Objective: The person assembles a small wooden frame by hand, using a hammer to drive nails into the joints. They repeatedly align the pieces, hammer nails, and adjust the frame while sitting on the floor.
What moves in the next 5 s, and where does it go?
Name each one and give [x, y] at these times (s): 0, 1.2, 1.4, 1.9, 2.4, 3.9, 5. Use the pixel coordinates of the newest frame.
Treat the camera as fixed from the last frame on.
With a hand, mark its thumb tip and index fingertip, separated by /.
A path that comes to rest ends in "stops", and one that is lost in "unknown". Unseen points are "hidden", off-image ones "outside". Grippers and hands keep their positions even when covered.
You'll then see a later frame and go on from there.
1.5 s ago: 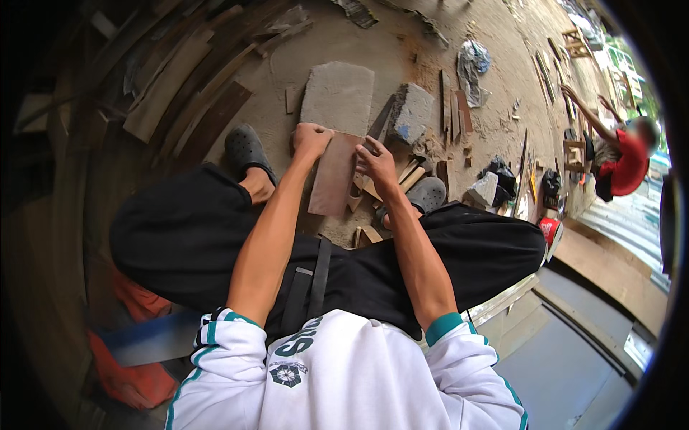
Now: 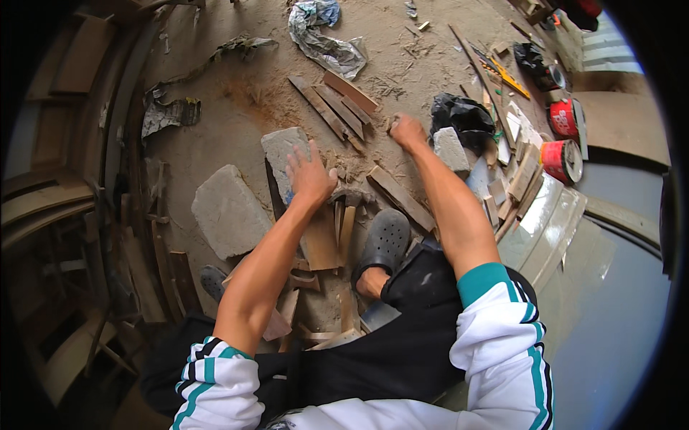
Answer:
claw hammer with wooden handle: [348, 221] [348, 221] [348, 221] [348, 221] [348, 221] [358, 209] [359, 214]
L-shaped wooden frame: [269, 312] [269, 312] [269, 312] [269, 312] [269, 312] [273, 291] [287, 295]
right hand: [396, 126]/[395, 115] [399, 98]/[402, 94] [400, 99]/[404, 95] [403, 88]/[405, 83] [376, 70]/[372, 66] [351, 208]/[365, 205] [357, 212]/[374, 203]

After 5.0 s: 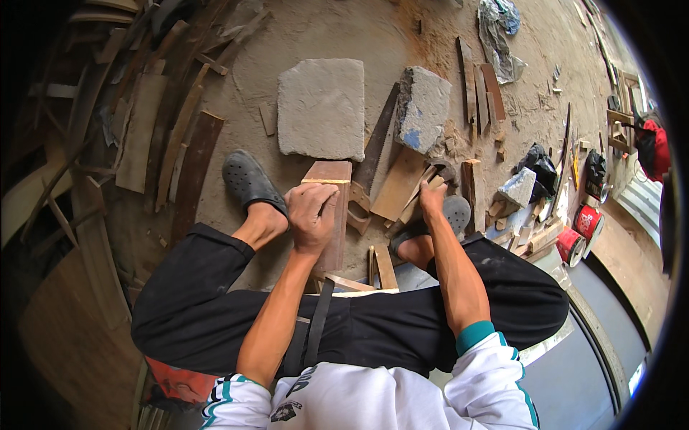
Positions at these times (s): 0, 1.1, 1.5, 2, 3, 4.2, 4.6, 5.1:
claw hammer with wooden handle: [434, 185] [439, 183] [443, 184] [418, 219] [390, 244] [358, 230] [363, 234] [369, 231]
L-shaped wooden frame: [332, 224] [328, 219] [328, 211] [330, 207] [334, 208] stops
left hand: [334, 193]/[334, 189] [335, 186]/[332, 180] [335, 177]/[331, 172] [336, 174]/[333, 169] [341, 179]/[340, 171] stops
right hand: [423, 180]/[438, 182] [430, 174]/[428, 175] [430, 164]/[430, 165] [404, 191]/[407, 192] [377, 212]/[382, 213] [358, 210]/[364, 203] [359, 212]/[365, 204] [364, 204]/[368, 203]

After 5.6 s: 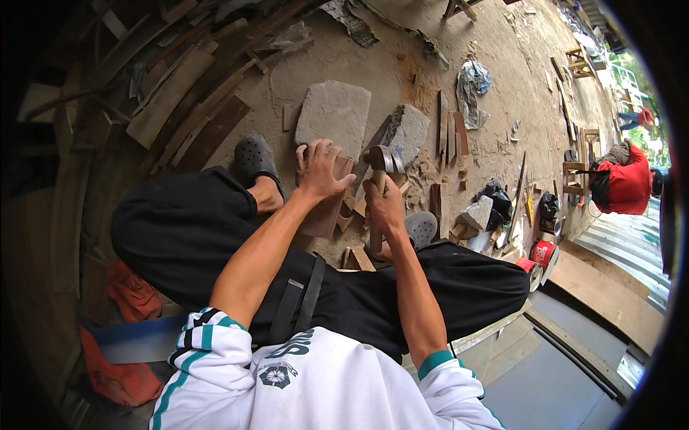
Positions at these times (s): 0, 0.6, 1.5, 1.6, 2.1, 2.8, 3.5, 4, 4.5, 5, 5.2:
claw hammer with wooden handle: [379, 182] [372, 184] [381, 173] [385, 164] [379, 159] [376, 176] [369, 183] [369, 178] [388, 178] [377, 167] [386, 172]
left hand: [351, 177]/[340, 150] [352, 183]/[338, 156] [351, 182]/[338, 156] [350, 181]/[338, 156] [349, 182]/[337, 157] [351, 180]/[337, 156] [351, 180]/[338, 156] [350, 181]/[336, 156] [348, 180]/[334, 155] [345, 179]/[332, 151] [335, 154]/[310, 139]
right hand: [366, 181]/[368, 185] [355, 182]/[362, 190] [367, 170]/[370, 180] [371, 162]/[374, 172] [370, 168]/[373, 176] [365, 183]/[367, 173] [364, 190]/[366, 186] [364, 192]/[365, 182] [376, 184]/[380, 183] [369, 176]/[371, 177] [376, 176]/[376, 180]

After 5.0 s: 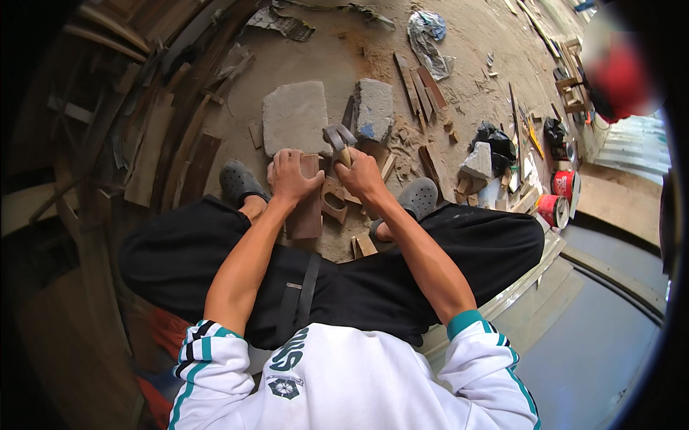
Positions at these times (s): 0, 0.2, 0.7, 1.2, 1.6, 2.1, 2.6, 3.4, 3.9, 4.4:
claw hammer with wooden handle: [343, 153] [361, 153] [352, 162] [355, 165] [352, 177] [362, 182] [381, 187] hidden hidden hidden
L-shaped wooden frame: [307, 200] [302, 196] [294, 195] [296, 195] [266, 208] [269, 217] [276, 219] [308, 206] [308, 210] [303, 203]
short brown wooden plank: hidden hidden [309, 156] [312, 156] [292, 160] [284, 136] [306, 145] [323, 143] [331, 153] [352, 160]
left hand: [321, 174]/[301, 152] [304, 154]/[278, 148] [295, 148]/[301, 157] [295, 149]/[300, 157] [266, 153]/[268, 161] [239, 143]/[242, 146] [264, 142]/[273, 145] [295, 131]/[310, 142] [299, 135]/[316, 144] [285, 123]/[295, 141]
right hand: [338, 164]/[342, 163] [347, 161]/[350, 164] [337, 170]/[342, 175] [341, 174]/[344, 177] [344, 187]/[349, 190] [353, 190]/[360, 193] [374, 171]/[372, 176] [335, 146]/[336, 121] [326, 152]/[329, 138] [373, 146]/[372, 149]

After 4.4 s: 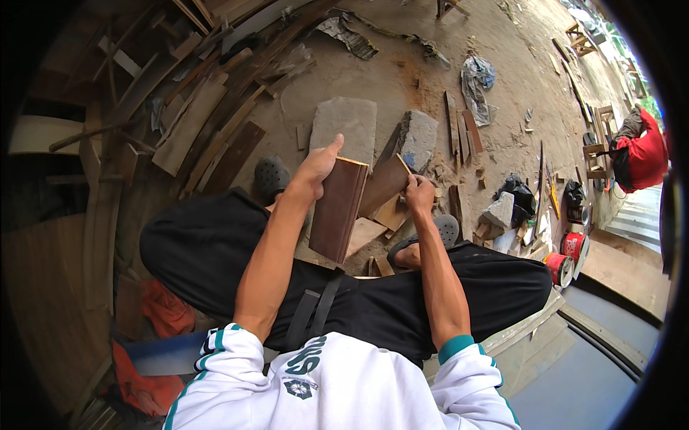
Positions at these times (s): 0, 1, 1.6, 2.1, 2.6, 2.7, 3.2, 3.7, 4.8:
claw hammer with wooden handle: hidden hidden hidden hidden hidden hidden [409, 200] hidden [420, 211]
L-shaped wooden frame: [339, 212] [325, 229] [328, 236] [348, 192] [366, 167] [371, 168] [351, 169] [349, 156] [363, 166]
short brown wooden plank: [383, 184] [373, 190] [356, 187] [358, 181] [393, 213] stops
left hand: [343, 132]/[343, 152] [343, 140]/[358, 161] [350, 144]/[360, 168] [352, 141]/[364, 164] [348, 169]/[355, 170] [366, 179]/[363, 174] [325, 183]/[324, 173] [331, 140]/[324, 144] [371, 184]/[373, 153]
right hand: [409, 174]/[408, 177] [398, 182]/[398, 174] [352, 182]/[351, 168] [371, 174]/[374, 170] [381, 147]/[389, 150] [385, 141]/[393, 146] [402, 143]/[404, 146] [406, 195]/[411, 188] [414, 209]/[417, 222]

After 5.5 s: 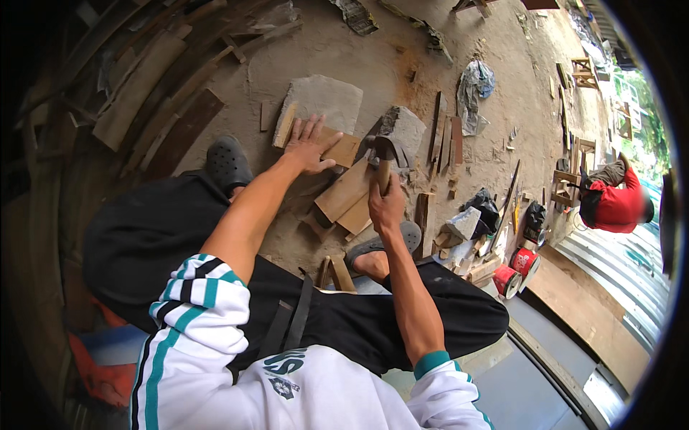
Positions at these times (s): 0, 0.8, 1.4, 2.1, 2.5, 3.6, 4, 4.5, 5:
claw hammer with wooden handle: [385, 172] [371, 160] [387, 163] [389, 203] [373, 213] hidden [401, 243] [360, 213] [363, 206]
L-shaped wooden frame: [321, 141] hidden hidden [309, 138] [335, 138] [379, 235] [377, 229] [398, 185] [392, 171]
right hand: [375, 178]/[385, 173] [365, 175]/[373, 169] [375, 169]/[383, 165] [378, 205]/[384, 205] [368, 220]/[377, 213] [416, 247]/[415, 246] [408, 231]/[408, 234] [341, 225]/[357, 219] [352, 211]/[359, 210]

